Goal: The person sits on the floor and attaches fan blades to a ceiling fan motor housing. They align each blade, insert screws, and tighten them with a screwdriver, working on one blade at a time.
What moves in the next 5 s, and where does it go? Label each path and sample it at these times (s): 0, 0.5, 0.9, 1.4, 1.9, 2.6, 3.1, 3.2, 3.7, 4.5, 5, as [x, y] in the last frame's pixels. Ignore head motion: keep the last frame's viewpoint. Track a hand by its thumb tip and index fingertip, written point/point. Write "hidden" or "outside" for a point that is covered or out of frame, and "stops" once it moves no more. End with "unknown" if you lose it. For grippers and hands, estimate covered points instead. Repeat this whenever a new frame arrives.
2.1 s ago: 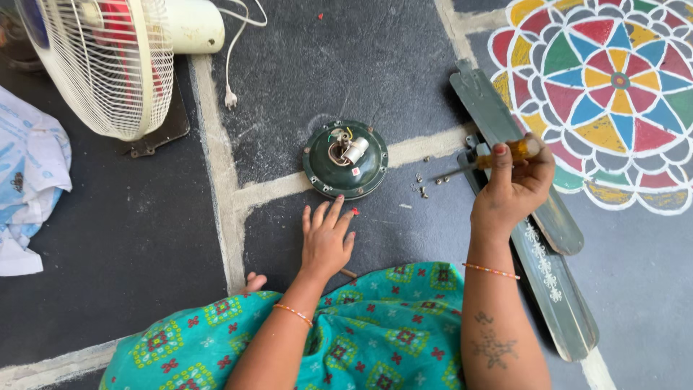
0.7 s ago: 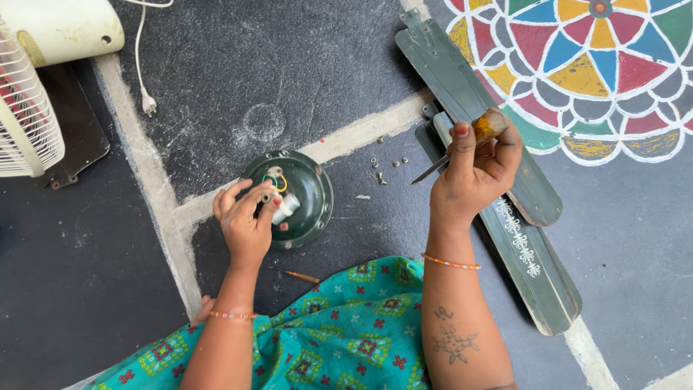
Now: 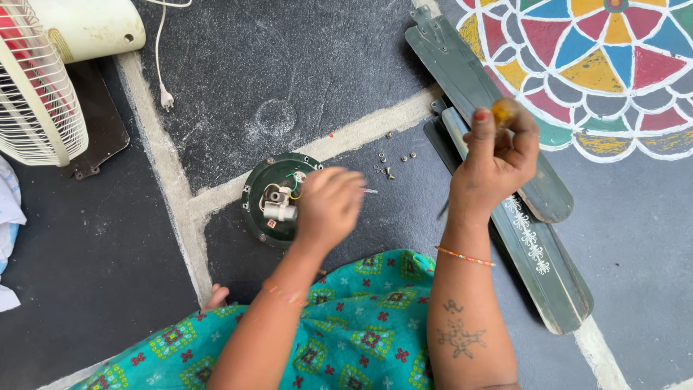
screwdriver with amber handle: [493, 125] [478, 111] [422, 153] [402, 255] [392, 250] stops
small metal screw: hidden hidden hidden hidden hidden [385, 175] [282, 231] [253, 250] [255, 253] [250, 256] [248, 255]
left hand: [359, 193]/[358, 186] [390, 179]/[394, 168] [383, 207]/[380, 201] [221, 267]/[220, 256] [231, 251]/[229, 244] [251, 254]/[248, 246] [252, 256]/[253, 245] [252, 257]/[253, 245] [253, 266]/[252, 248] [243, 263]/[235, 257] [245, 263]/[238, 248]
right hand: [484, 112]/[503, 105] [459, 105]/[474, 99] [408, 165]/[423, 157] [369, 238]/[382, 230] [391, 185]/[392, 179] [389, 184]/[391, 180] [291, 230]/[291, 229] [260, 257]/[262, 256] [263, 257]/[264, 255] [263, 252]/[262, 250] [258, 247]/[258, 245]

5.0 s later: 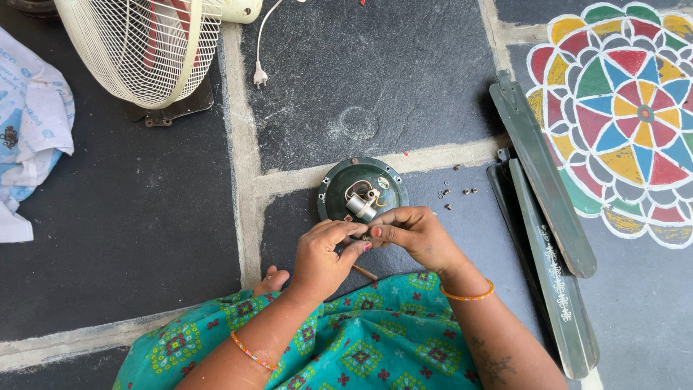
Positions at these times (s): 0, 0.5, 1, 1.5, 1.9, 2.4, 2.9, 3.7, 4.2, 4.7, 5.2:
dark green metal fan blade: [544, 177] [544, 177] [546, 172] [538, 176] [562, 170] [595, 171] [601, 240] outside outside [543, 297] [549, 306]
small metal screw: [366, 237] [367, 236] [366, 239] [359, 229] [357, 228] [346, 219] hidden hidden hidden hidden hidden
left hand: [366, 244]/[364, 227] [365, 245]/[366, 229] [368, 246]/[366, 229] [358, 236]/[358, 222] [356, 233]/[354, 219] [346, 226]/[345, 215] [308, 249]/[313, 241] outside outside [302, 193]/[311, 194] [327, 189]/[329, 191]
right hand: [376, 231]/[369, 231] [525, 197]/[558, 189] [540, 211]/[591, 204] [538, 225]/[577, 209] [599, 214]/[603, 216] [636, 215]/[636, 230] outside outside outside [497, 329]/[538, 244] [499, 331]/[503, 245]

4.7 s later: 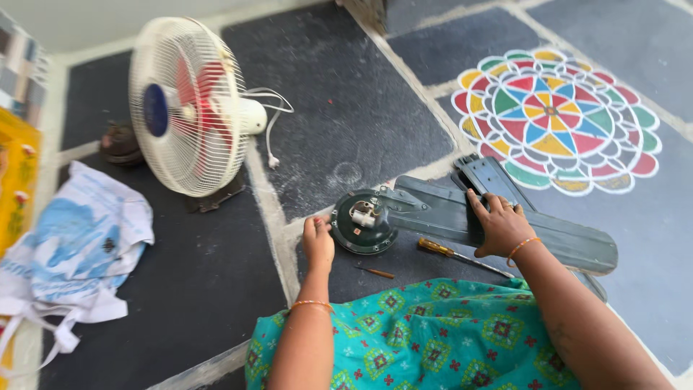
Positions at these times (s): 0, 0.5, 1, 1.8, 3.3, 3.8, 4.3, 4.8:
dark green metal fan blade: [498, 225] [511, 234] [506, 227] [513, 236] [496, 238] stops
left hand: [320, 218]/[327, 219] [339, 221]/[341, 224] [343, 225]/[343, 229] [347, 223]/[346, 227] stops
right hand: [478, 258]/[469, 188] [487, 266]/[463, 207] [479, 257]/[460, 199] [497, 265]/[478, 207] [488, 274]/[467, 212] [485, 270]/[464, 213] stops

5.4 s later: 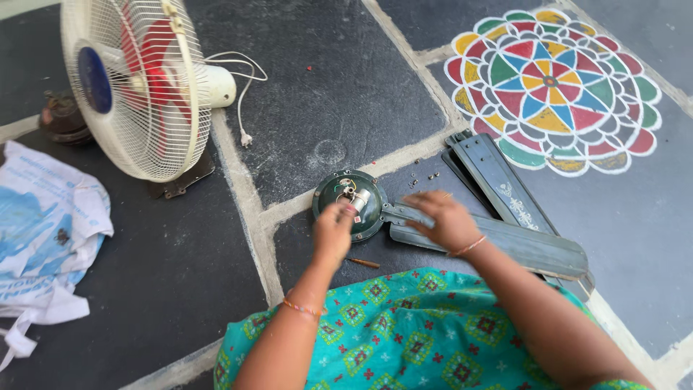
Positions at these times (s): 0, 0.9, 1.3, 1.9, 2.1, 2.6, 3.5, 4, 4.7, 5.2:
dark green metal fan blade: [487, 238] [471, 231] [478, 231] stops
small metal screw: hidden [404, 198] [389, 195] [382, 204] stops
left hand: [351, 210]/[350, 210] [392, 237]/[388, 249] [396, 240]/[390, 249] [397, 234]/[400, 247] stops
right hand: [407, 224]/[405, 198] [408, 204]/[406, 197] [395, 195]/[391, 193] [388, 202]/[385, 200] [388, 203]/[385, 199] [392, 206]/[384, 200] [382, 208]/[385, 200] stops

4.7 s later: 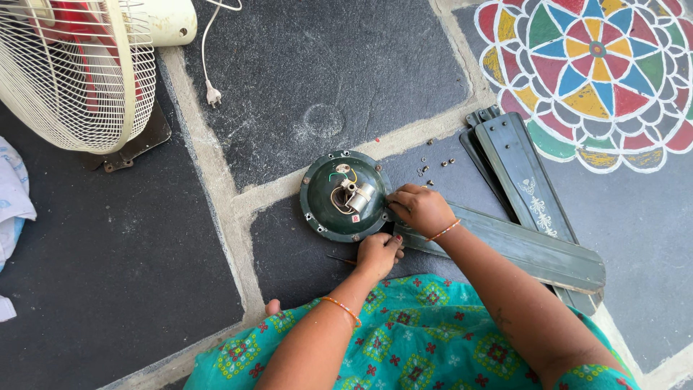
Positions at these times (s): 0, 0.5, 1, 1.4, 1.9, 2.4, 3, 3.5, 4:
screwdriver with amber handle: hidden hidden hidden hidden hidden hidden hidden [440, 276] [475, 260]
dark green metal fan blade: [495, 246] [494, 245] [494, 244] [495, 245] [499, 254] [504, 261] [505, 255] [510, 254] [516, 263]
small metal screw: [387, 200] [387, 200] [388, 199] [395, 205] [403, 214] stops
left hand: [401, 236]/[401, 249] [401, 236]/[401, 249] [401, 236]/[402, 249] [402, 236]/[401, 249] [416, 246]/[405, 257] [417, 252]/[402, 252] [418, 251]/[403, 251] [415, 250]/[401, 251] [390, 234]/[395, 254]
right hand: [394, 208]/[391, 201] [391, 206]/[393, 201] [392, 206]/[394, 196] [396, 195]/[402, 186] [483, 275]/[485, 269] [476, 303]/[479, 267] [474, 302]/[478, 260] [454, 280]/[457, 282] [475, 274]/[471, 240]

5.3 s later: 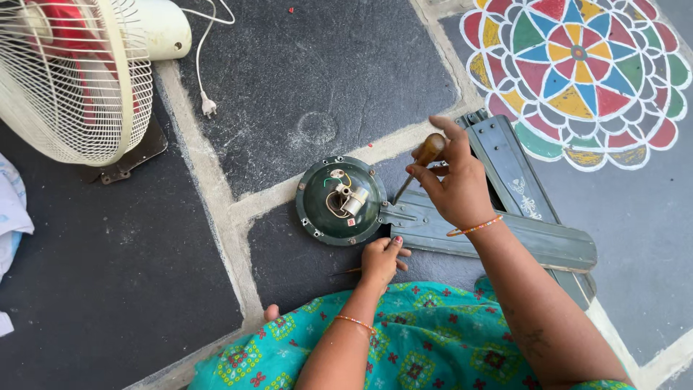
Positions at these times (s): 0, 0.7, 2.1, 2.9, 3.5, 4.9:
screwdriver with amber handle: [418, 167] [417, 170] [408, 178] stops
dark green metal fan blade: [489, 233] [490, 245] [486, 247] stops
right hand: [411, 168]/[432, 125] [412, 171]/[429, 131] [417, 171]/[412, 139] [408, 175]/[410, 151] [425, 171]/[430, 161] [421, 175]/[425, 152]

